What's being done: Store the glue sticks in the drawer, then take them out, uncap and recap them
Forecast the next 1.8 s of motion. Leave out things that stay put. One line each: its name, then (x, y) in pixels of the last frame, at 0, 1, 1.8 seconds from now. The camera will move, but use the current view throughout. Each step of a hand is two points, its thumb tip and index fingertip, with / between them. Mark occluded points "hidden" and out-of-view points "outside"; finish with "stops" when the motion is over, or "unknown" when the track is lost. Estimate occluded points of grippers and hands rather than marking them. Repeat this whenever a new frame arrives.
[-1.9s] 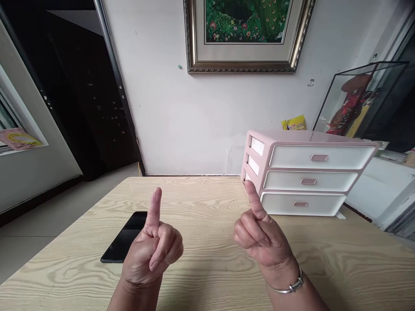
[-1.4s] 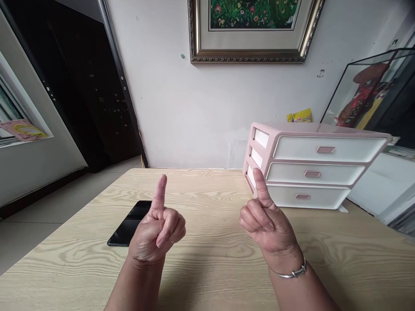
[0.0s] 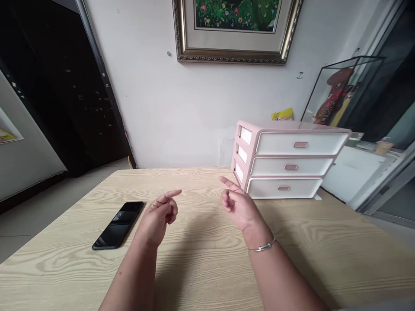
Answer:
white bottom drawer with pink handle: (284, 188) (280, 190) (296, 205)
left hand: (175, 209)/(180, 191) (187, 221)/(191, 223) (188, 222)/(191, 222)
right hand: (226, 198)/(220, 179) (280, 184)/(276, 187) (298, 211)/(298, 216)

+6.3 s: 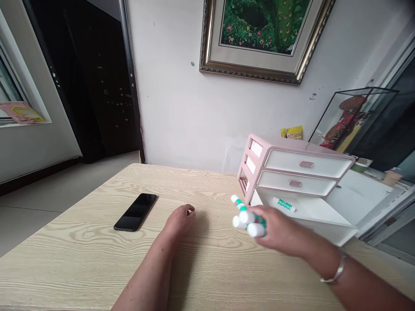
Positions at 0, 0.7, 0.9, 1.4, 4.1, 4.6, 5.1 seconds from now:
green and white glue stick: (285, 205) (285, 205) (285, 205) (285, 205) (266, 207) (266, 207) (269, 198)
left hand: (193, 212)/(194, 212) (177, 218)/(176, 207) (175, 215)/(176, 206) (187, 215)/(184, 206) (190, 224)/(187, 213) stops
right hand: (253, 237)/(240, 226) (199, 249)/(190, 236) (196, 234)/(196, 223) (184, 231)/(182, 213) (272, 219)/(259, 207) (265, 212)/(265, 212) (278, 207)/(270, 200)

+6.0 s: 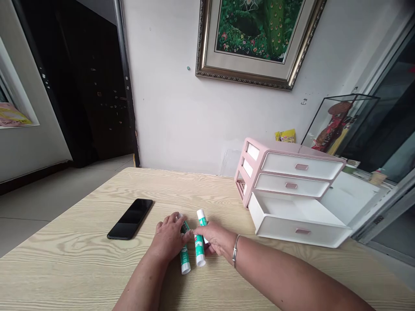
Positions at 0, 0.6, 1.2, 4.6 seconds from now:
green and white glue stick: hidden (192, 256) (190, 267) (190, 267)
left hand: (190, 229)/(187, 218) (201, 239)/(194, 213) (199, 242)/(198, 224) (183, 236)/(185, 224)

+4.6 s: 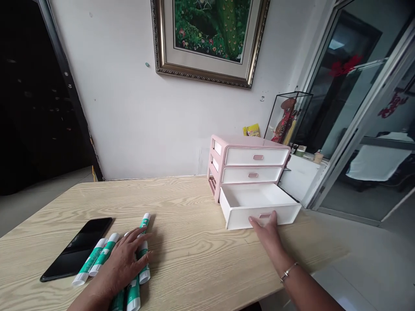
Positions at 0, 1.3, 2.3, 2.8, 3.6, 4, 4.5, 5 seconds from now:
white bottom drawer with pink handle: (261, 209) (249, 193) stops
green and white glue stick: (89, 262) hidden hidden hidden (150, 243) (147, 244) (160, 221) (177, 235)
green and white glue stick: (104, 254) hidden hidden hidden (152, 257) (155, 252) stops
green and white glue stick: (118, 301) (118, 301) (141, 244) (162, 240) (170, 254) stops
green and white glue stick: (133, 292) (133, 292) (166, 262) (187, 260) stops
green and white glue stick: (143, 263) (143, 263) (178, 243) (195, 246) (188, 242) stops
green and white glue stick: (143, 225) (143, 225) (143, 225) (180, 209) (189, 232) (191, 234) stops
small white glue stick cap: hidden hidden hidden hidden (153, 236) (151, 236) (163, 210) (186, 227)
left hand: (151, 249)/(153, 235) (128, 238)/(129, 228) (149, 248)/(150, 230) (163, 246)/(166, 232) (149, 244)/(154, 234) (147, 249)/(147, 250) (165, 220)/(164, 220) (185, 241)/(187, 230)
right hand: (251, 215)/(274, 210) (186, 244)/(184, 224) (173, 265)/(169, 247) (182, 215)/(180, 213) (189, 233)/(190, 227) (187, 221)/(188, 226) (190, 214)/(185, 212) (184, 226)/(181, 227)

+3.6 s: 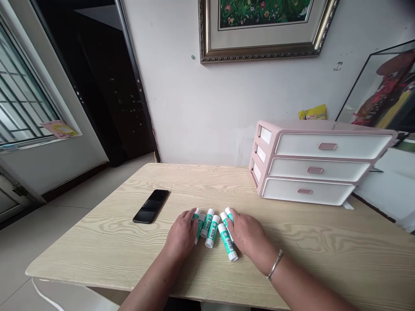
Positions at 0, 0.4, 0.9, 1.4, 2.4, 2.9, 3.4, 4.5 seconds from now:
green and white glue stick: (195, 217) (194, 217) (209, 197) (222, 206) (230, 217) (187, 200) (176, 209) (201, 208)
small white glue stick cap: (197, 212) (195, 211) (207, 191) (228, 211) (239, 208) (245, 206) hidden hidden
left hand: (195, 217)/(198, 210) (193, 221)/(193, 222) (208, 200)/(207, 200) (226, 223)/(228, 214) (227, 228)/(219, 240) (182, 204)/(179, 205) (170, 209)/(164, 209) (196, 229)/(197, 227)
right hand: (229, 217)/(230, 213) (227, 206)/(228, 211) (231, 200)/(226, 197) (226, 209)/(222, 210) (233, 218)/(226, 220) (247, 198)/(240, 196) (241, 205)/(241, 204) (243, 209)/(244, 206)

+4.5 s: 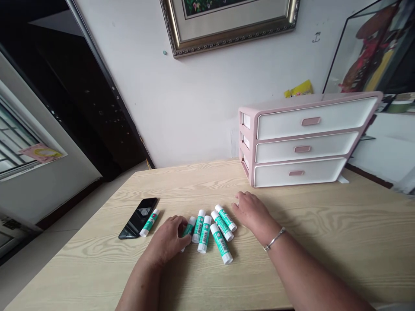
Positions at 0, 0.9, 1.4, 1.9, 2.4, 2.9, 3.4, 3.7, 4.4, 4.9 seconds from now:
green and white glue stick: (149, 223) (149, 223) (149, 223) (167, 215) (155, 215) (149, 218) (144, 225) stops
green and white glue stick: (187, 232) (212, 218) (211, 225) (173, 219) (160, 218) (154, 222) (152, 224) stops
green and white glue stick: (198, 226) (198, 226) (198, 226) (198, 226) (198, 226) (198, 226) (198, 226) (198, 226) (198, 213) (211, 223)
small white glue stick cap: (193, 220) (218, 214) (218, 221) (239, 202) hidden hidden hidden hidden hidden (245, 205)
left hand: (186, 235)/(188, 232) (217, 224)/(218, 214) (212, 224)/(215, 239) (174, 220)/(170, 217) (161, 220)/(157, 216) (155, 222)/(149, 220) unknown
right hand: (236, 203)/(237, 200) (215, 203)/(215, 208) (227, 204)/(219, 207) (238, 187)/(233, 189) (241, 186)/(237, 189) (248, 191)/(249, 186) (246, 200)/(244, 201) (244, 195)/(243, 197) (220, 198)/(218, 201) (219, 209)/(212, 209)

